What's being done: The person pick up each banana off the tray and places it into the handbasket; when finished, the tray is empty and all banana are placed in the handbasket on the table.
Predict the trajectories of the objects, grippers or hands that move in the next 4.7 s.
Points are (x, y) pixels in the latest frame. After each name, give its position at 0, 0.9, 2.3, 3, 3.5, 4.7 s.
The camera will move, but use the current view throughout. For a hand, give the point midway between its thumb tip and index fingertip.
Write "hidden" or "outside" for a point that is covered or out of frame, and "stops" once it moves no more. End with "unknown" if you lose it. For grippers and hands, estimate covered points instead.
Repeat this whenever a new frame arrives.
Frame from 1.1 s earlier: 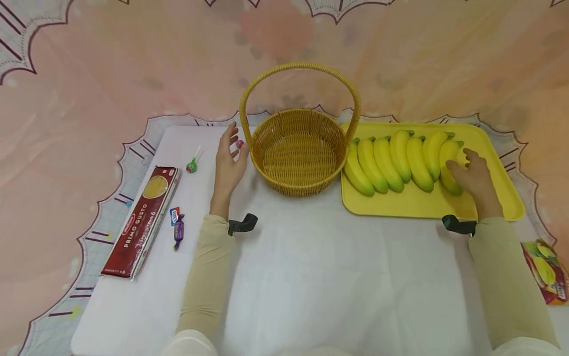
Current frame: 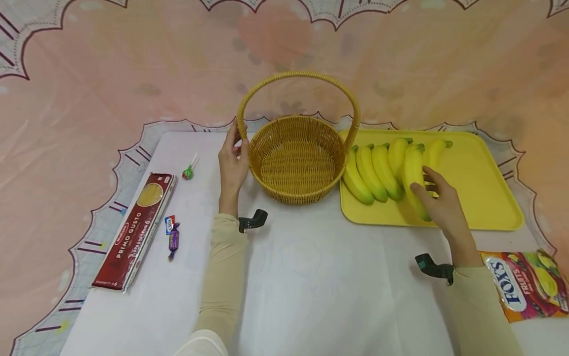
yellow banana: (413, 180) (322, 168) (271, 168) stops
yellow banana: (432, 160) (432, 160) (432, 160) (432, 160) (433, 161) (360, 188)
right hand: (413, 175) (320, 167) (322, 160) (429, 152) (432, 162) (360, 196)

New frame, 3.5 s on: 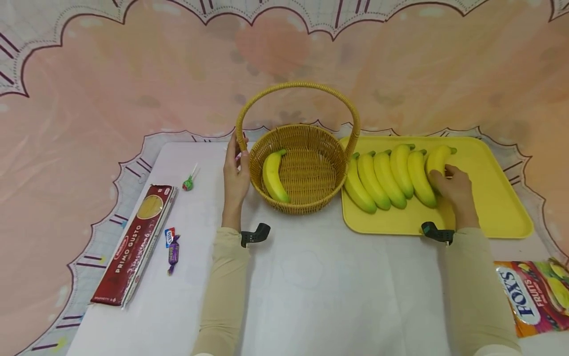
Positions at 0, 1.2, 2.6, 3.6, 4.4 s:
yellow banana: (436, 166) (360, 195) (285, 174) stops
right hand: (436, 167) (361, 203) (283, 176) (394, 169) (418, 176)

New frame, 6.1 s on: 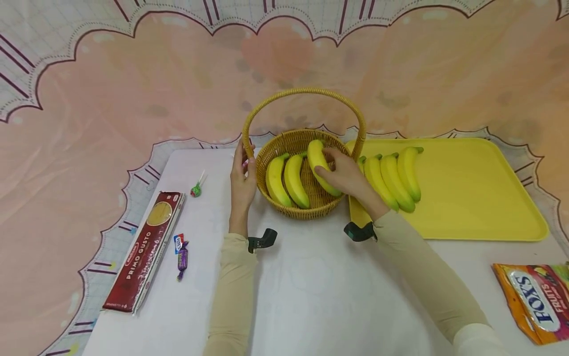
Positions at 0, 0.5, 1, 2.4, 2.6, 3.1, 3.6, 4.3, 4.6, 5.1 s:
yellow banana: (319, 166) (308, 177) (303, 182) stops
yellow banana: (407, 173) (407, 173) (407, 173) (392, 183) (384, 189) (341, 201) (290, 178) (266, 177) (267, 180) (269, 187)
right hand: (313, 159) (302, 169) (348, 159) (395, 185) (386, 193) (344, 198) (292, 171) (267, 170) (273, 167) (327, 171)

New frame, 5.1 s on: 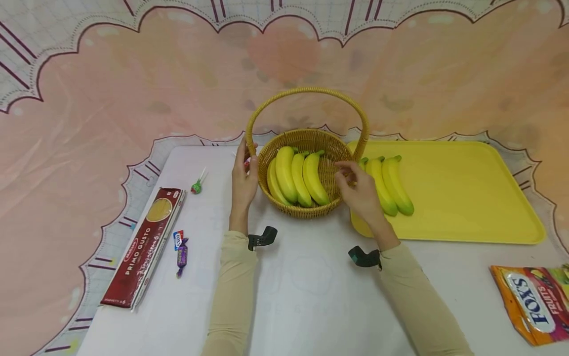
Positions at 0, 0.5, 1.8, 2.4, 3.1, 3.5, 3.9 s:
yellow banana: (394, 184) (393, 179) (358, 200) (315, 169) (287, 168) stops
right hand: (330, 169) (391, 182) (365, 214) (313, 170) (282, 170) (300, 167) (348, 176)

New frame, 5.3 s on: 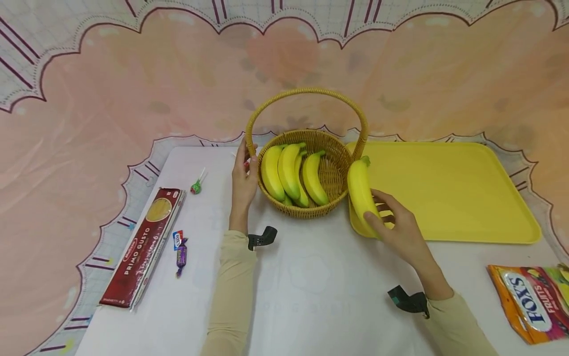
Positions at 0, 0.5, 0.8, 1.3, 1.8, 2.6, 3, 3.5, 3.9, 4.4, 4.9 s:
yellow banana: (360, 193) (347, 189) (327, 185) (310, 170) stops
yellow banana: (360, 186) (360, 186) (360, 186) (360, 186) (360, 186) (360, 186) (365, 192) (377, 201) (374, 197) (343, 177) (332, 164)
right hand: (362, 203) (345, 194) (326, 193) (307, 168) (299, 168) (350, 184) (358, 195) (374, 207) (367, 205) (338, 171) (324, 163)

